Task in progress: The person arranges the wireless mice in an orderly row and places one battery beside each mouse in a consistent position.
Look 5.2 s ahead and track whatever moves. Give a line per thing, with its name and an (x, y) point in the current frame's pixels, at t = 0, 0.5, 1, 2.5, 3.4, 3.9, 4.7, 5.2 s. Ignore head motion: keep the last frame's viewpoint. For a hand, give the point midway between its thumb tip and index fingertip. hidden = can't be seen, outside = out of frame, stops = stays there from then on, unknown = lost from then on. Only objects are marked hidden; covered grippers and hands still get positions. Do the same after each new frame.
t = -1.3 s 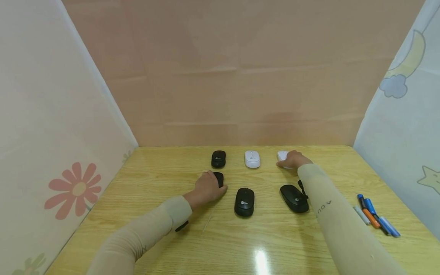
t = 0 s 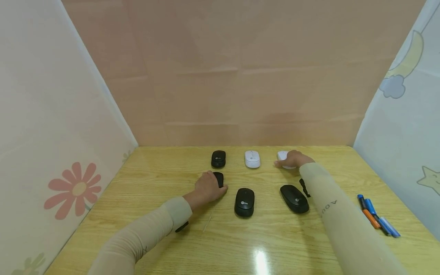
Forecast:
black wireless mouse: (244, 202) (244, 202) (244, 202) (243, 202) (243, 201) (244, 199) (252, 185) (253, 182)
right hand: (288, 162) (290, 157) (282, 166) (245, 212) (245, 209) (247, 206) (254, 192) (256, 186)

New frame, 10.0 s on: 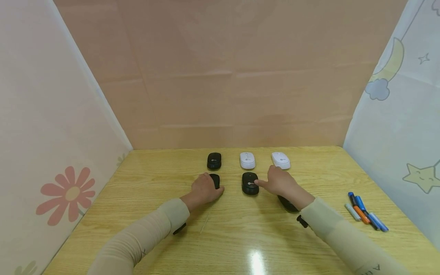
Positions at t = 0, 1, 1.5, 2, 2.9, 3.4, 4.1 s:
right hand: (268, 183) (287, 190) (289, 196) (290, 196) (288, 196) (289, 195) (291, 190)

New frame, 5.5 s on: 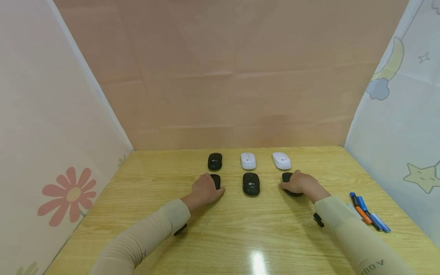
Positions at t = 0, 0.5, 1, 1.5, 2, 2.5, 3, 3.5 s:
right hand: (295, 181) (295, 181) (295, 182) (293, 184) (293, 183) (296, 180) (308, 175) (326, 175)

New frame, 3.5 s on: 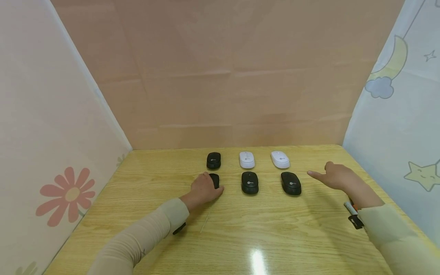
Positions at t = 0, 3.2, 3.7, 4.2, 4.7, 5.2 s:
pale blue battery: hidden hidden hidden hidden (331, 173) (299, 165)

